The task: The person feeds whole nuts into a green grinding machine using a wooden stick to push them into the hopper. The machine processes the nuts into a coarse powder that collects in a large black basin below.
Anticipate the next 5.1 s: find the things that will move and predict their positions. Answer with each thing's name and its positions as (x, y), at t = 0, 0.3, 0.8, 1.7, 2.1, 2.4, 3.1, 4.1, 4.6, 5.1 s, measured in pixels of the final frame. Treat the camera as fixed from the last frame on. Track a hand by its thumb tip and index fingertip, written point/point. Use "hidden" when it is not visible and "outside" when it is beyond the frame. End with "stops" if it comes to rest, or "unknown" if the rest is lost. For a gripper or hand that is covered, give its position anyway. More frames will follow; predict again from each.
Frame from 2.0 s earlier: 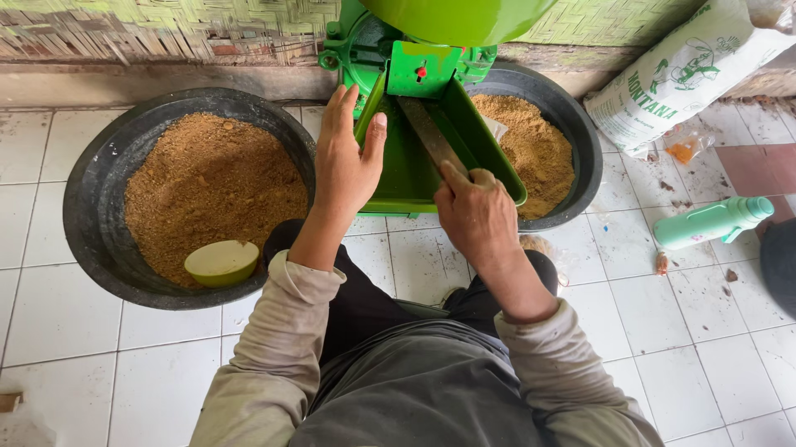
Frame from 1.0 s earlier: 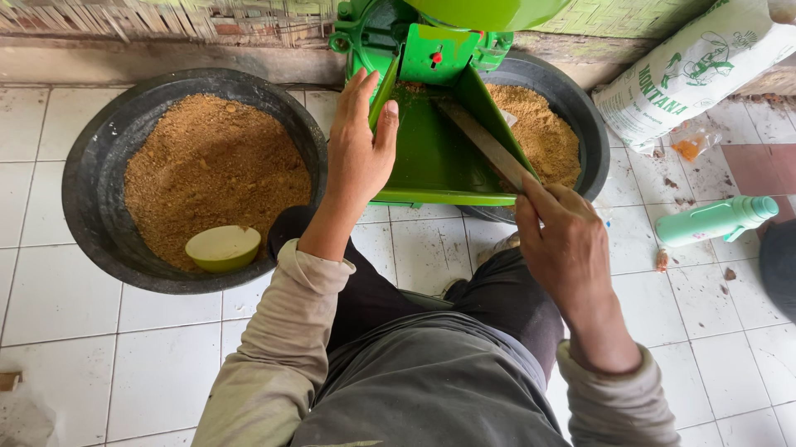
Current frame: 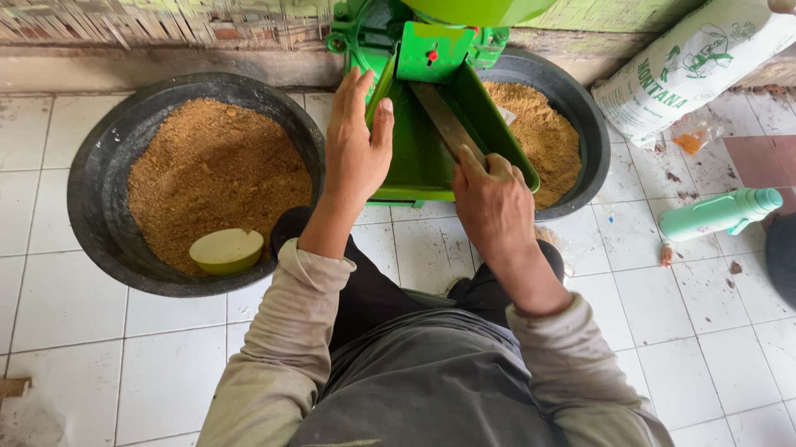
flat wooden stick: (446, 125) (491, 161) (482, 151) (455, 130) (441, 122) (461, 134) (465, 122) (457, 142) (440, 121) (454, 127)
right hand: (459, 169)/(464, 145) (522, 219)/(527, 194) (518, 206)/(523, 183) (465, 175)/(470, 150) (453, 163)/(455, 148) (482, 179)/(488, 157) (482, 159)/(485, 150) (483, 189)/(490, 175) (444, 160)/(450, 150) (467, 168)/(472, 150)

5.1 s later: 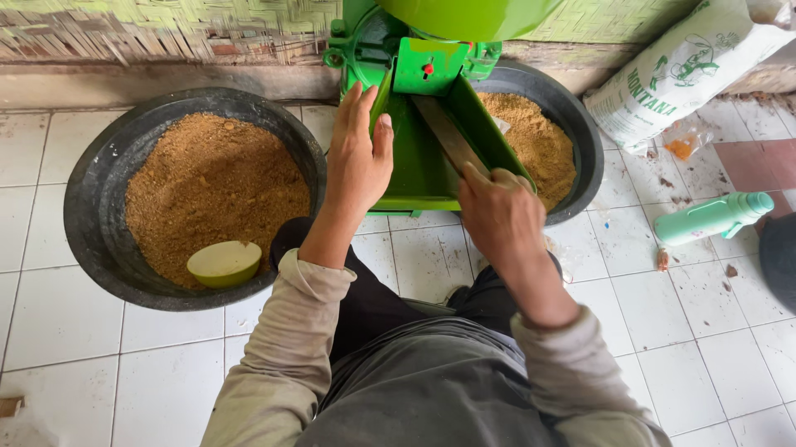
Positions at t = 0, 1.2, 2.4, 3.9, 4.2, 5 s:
flat wooden stick: (450, 138) (455, 133) (491, 151) (537, 225) (530, 210) (484, 174)
right hand: (465, 178)/(468, 160) (463, 163)/(468, 152) (569, 190)/(558, 178) (557, 241)/(541, 227) (552, 240)/(536, 221) (506, 219)/(509, 197)

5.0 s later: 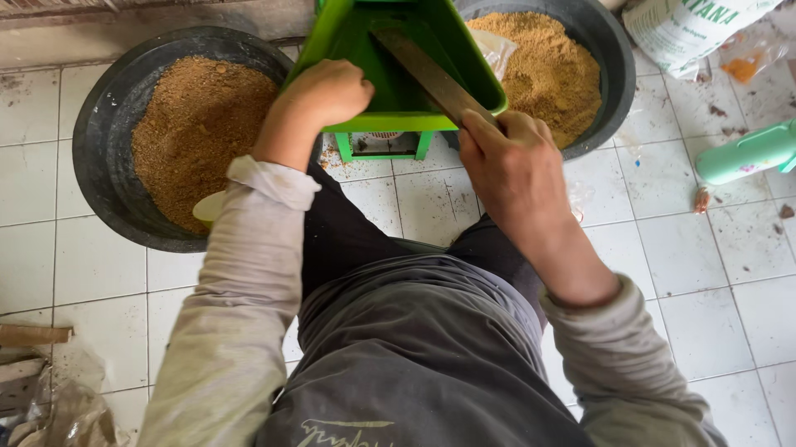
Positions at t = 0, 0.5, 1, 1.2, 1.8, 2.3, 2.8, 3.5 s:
flat wooden stick: (438, 82) (408, 38) (430, 63) (537, 68) (606, 70) (527, 133) hidden hidden
left hand: (361, 87)/(348, 107) (385, 87)/(374, 102) (378, 83)/(365, 97) (373, 81)/(360, 92) (368, 76)/(357, 74) (369, 76)/(353, 72) (371, 77)/(354, 60) (199, 160)/(175, 178)
right hand: (465, 136)/(469, 109) (417, 76)/(424, 68) (533, 127)/(531, 100) (663, 148)/(646, 122) (628, 160)/(601, 150) (550, 121)/(535, 129) (533, 111)/(525, 122) (538, 67)/(534, 61)

